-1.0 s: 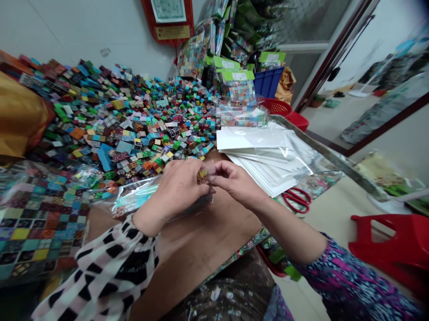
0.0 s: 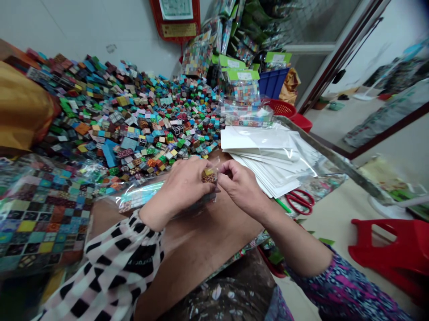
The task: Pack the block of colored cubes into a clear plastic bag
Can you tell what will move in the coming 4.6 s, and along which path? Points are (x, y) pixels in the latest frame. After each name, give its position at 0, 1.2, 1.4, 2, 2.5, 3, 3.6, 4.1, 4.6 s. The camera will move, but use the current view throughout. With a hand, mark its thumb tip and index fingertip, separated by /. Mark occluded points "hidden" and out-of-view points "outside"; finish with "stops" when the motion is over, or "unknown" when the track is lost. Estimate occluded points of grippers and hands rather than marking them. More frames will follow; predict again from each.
block of colored cubes: (171, 196) (177, 199) (178, 199) (177, 200) (181, 200) (180, 200) (179, 200) (182, 196) (186, 194)
clear plastic bag: (166, 194) (171, 198) (171, 199) (170, 200) (174, 202) (173, 201) (174, 199) (176, 195) (180, 193)
right hand: (218, 175)/(219, 177) (216, 181)/(212, 180) (212, 183)/(211, 184) (211, 184)/(214, 186) (207, 182)/(212, 181) (205, 180)/(213, 184) (224, 188)/(221, 184) (219, 182)/(214, 182) (216, 180)/(218, 185)

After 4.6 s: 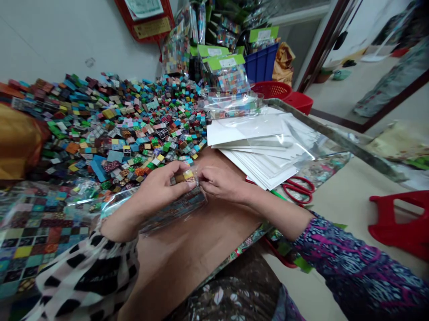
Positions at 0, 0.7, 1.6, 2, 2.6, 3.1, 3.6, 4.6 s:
block of colored cubes: (163, 203) (157, 204) (154, 203) (151, 202) (152, 203) (149, 201) (153, 202) (159, 205)
clear plastic bag: (158, 202) (153, 203) (150, 202) (147, 201) (147, 202) (145, 200) (150, 200) (159, 200)
left hand: (197, 182)/(193, 175) (198, 179)/(192, 170) (195, 178)/(187, 172) (187, 174)/(181, 159) (194, 188)/(189, 184) (190, 182)/(182, 160) (164, 223)/(148, 220) (138, 223)/(130, 208)
right hand: (200, 183)/(202, 187) (204, 184)/(204, 189) (195, 194)/(191, 173) (184, 201)/(180, 179) (189, 206)/(181, 184) (182, 199)/(178, 181) unknown

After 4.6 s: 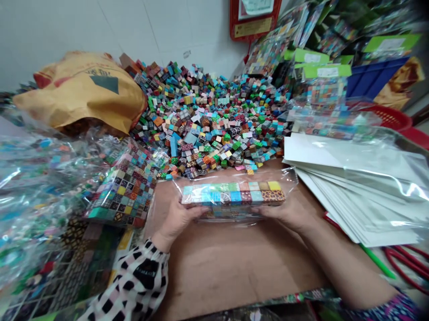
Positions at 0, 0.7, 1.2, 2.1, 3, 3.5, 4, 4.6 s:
block of colored cubes: (233, 198) (233, 197) (227, 198) (226, 198) (224, 199) (223, 199) (226, 199) (232, 198)
clear plastic bag: (233, 193) (234, 195) (226, 194) (226, 195) (223, 196) (222, 195) (226, 195) (232, 196)
left hand: (210, 206)/(200, 188) (210, 212)/(203, 197) (210, 214)/(204, 196) (206, 208)/(200, 191) (209, 210)/(202, 199) (211, 216)/(209, 209) (205, 216)/(203, 209) (196, 221)/(198, 220)
right hand: (253, 211)/(250, 189) (250, 213)/(246, 195) (254, 221)/(247, 195) (255, 211)/(256, 187) (252, 214)/(249, 193) (253, 217)/(248, 196) (257, 220)/(251, 199) (259, 216)/(252, 200)

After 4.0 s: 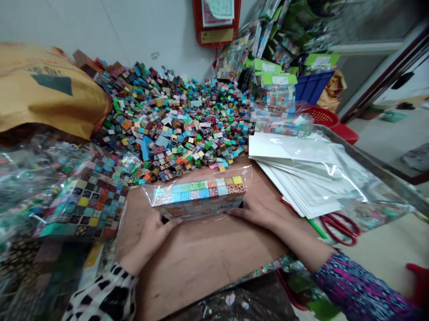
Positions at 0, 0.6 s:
left hand: (181, 217)/(179, 211) (171, 222)/(174, 222)

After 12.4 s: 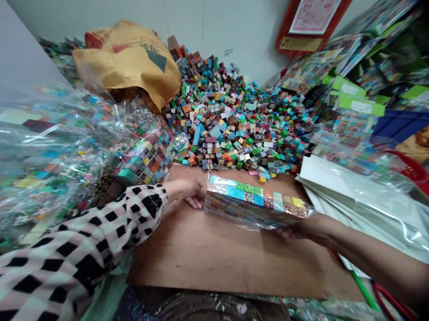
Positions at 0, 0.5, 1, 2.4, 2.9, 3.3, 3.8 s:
block of colored cubes: (253, 203) (249, 202) (249, 204) (241, 196) (247, 203) (247, 226) (246, 226)
clear plastic bag: (255, 202) (251, 202) (251, 204) (241, 198) (246, 205) (246, 228) (247, 224)
right hand: (280, 222)/(274, 224) (279, 222)/(273, 224) (279, 223)/(273, 224) (258, 222)/(256, 205) (272, 237)/(267, 210) (283, 251)/(277, 219) (297, 206)/(271, 240)

